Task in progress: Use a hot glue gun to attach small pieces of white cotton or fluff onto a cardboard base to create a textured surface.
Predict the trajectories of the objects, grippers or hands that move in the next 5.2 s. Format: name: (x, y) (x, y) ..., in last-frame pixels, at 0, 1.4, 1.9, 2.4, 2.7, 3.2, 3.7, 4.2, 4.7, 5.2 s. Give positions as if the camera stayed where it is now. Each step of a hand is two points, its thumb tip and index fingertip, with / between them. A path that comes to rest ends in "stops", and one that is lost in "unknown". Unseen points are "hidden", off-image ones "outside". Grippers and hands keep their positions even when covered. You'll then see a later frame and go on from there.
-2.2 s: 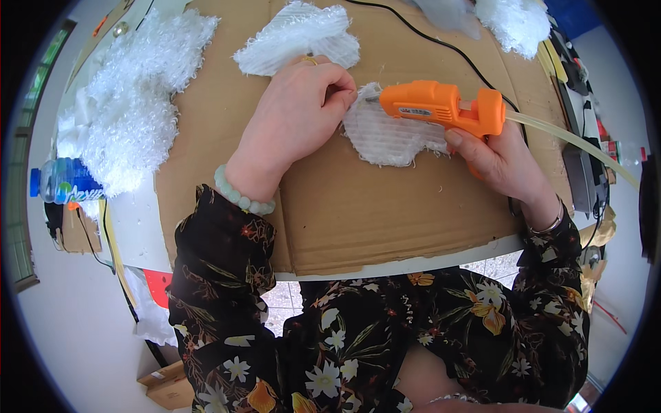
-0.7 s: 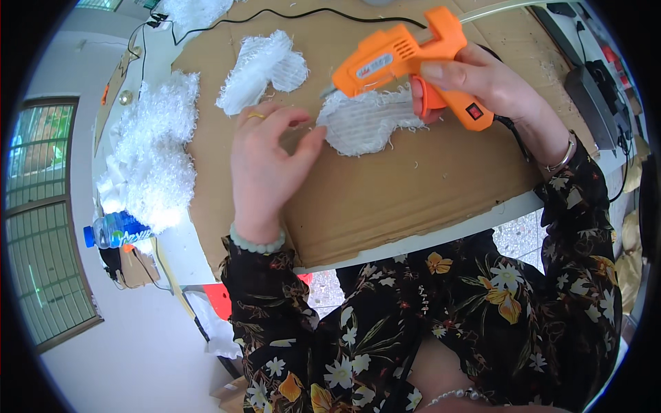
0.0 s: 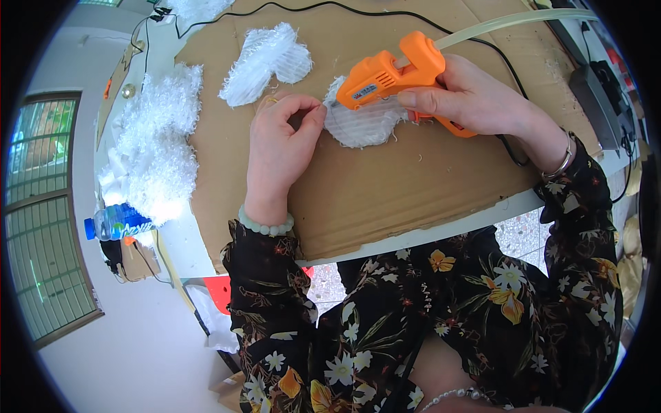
orange hot glue gun: (393, 76) (395, 76) (397, 86) (404, 94) (403, 93) (406, 97) (399, 94) (413, 104) (417, 104) (410, 102)
right hand: (402, 103)/(400, 93) (406, 98)/(428, 106) (413, 108)/(416, 101) (421, 122)/(413, 97) (421, 125)/(410, 97) (426, 129)/(417, 98) (413, 125)/(411, 99) (433, 136)/(423, 106) (438, 138)/(425, 105) (431, 135)/(425, 107)

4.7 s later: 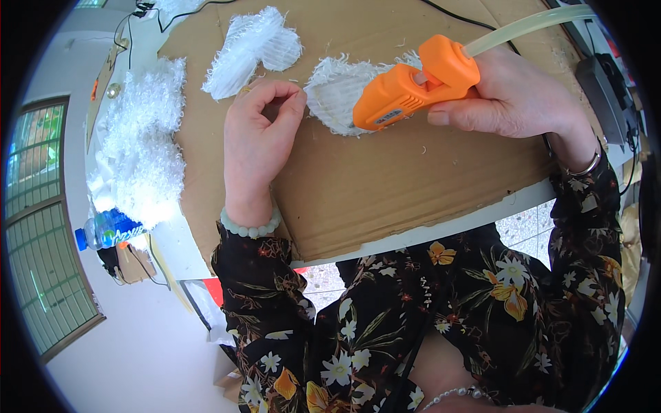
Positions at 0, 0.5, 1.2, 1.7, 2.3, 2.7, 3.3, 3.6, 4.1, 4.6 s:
orange hot glue gun: (413, 88) (405, 86) (395, 71) (391, 81) (399, 14) (389, 19) (389, 20) (382, 23) stops
left hand: (299, 98)/(296, 97) (300, 99)/(296, 99) (298, 99)/(296, 97) (300, 96)/(300, 96) (268, 117)/(268, 109) (305, 111)/(304, 101) (308, 87)/(309, 78) (286, 126)/(285, 118) (316, 119)/(315, 113) (289, 133)/(291, 118)
right hand: (438, 125)/(421, 90) (430, 122)/(422, 92) (413, 105)/(406, 79) (416, 114)/(411, 92) (418, 31)/(408, 55) (396, 28)/(384, 62) (391, 30)/(380, 61) (387, 33)/(373, 52) (382, 34)/(374, 58) (380, 33)/(373, 58)

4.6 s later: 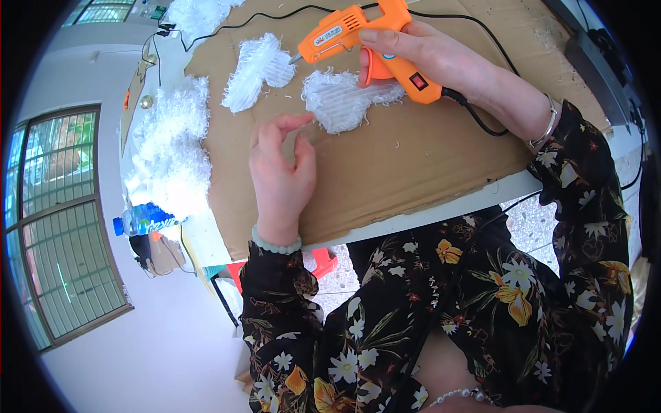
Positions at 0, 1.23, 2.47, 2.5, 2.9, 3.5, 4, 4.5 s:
orange hot glue gun: (362, 29) (358, 32) (364, 31) (365, 30) (367, 32) (387, 15) (394, 10) (390, 6)
white fluffy fabric piece: (345, 99) (345, 99) (345, 99) (345, 99) (345, 99) (356, 89) (360, 90) (351, 87)
left hand: (298, 134)/(297, 121) (341, 175)/(334, 147) (329, 122)/(325, 106) (329, 119)/(323, 102) (328, 123)/(286, 78) (341, 111)/(282, 43) (340, 94)/(291, 36) (348, 105)/(293, 39)
right hand: (362, 37)/(365, 61) (357, 36)/(358, 53) (358, 35)/(356, 60) (358, 39)/(357, 62) (362, 38)/(352, 56) (385, 2)/(377, 30) outside/(377, 24) (382, 11)/(371, 30)

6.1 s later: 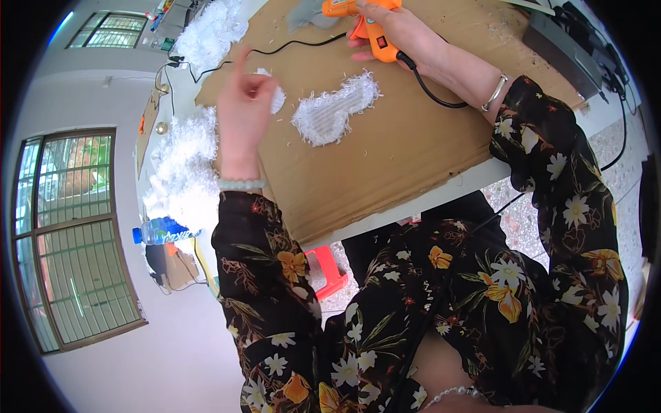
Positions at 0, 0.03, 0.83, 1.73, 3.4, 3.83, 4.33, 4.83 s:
white fluffy fabric piece: (333, 109) (333, 109) (252, 118) (193, 183) hidden hidden hidden hidden
left hand: (285, 87)/(259, 51) (293, 92)/(267, 53) (240, 136)/(192, 116) (191, 193)/(174, 190) (224, 124)/(218, 119) (215, 115)/(220, 111) (215, 113)/(222, 113) (232, 102)/(230, 102)

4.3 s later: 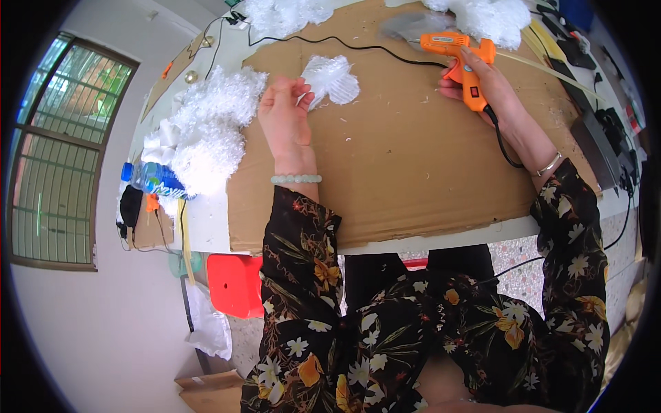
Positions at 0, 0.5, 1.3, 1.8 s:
left hand: (285, 77)/(291, 80) (308, 74)/(305, 74) (321, 68)/(314, 70) (301, 74)/(288, 60)

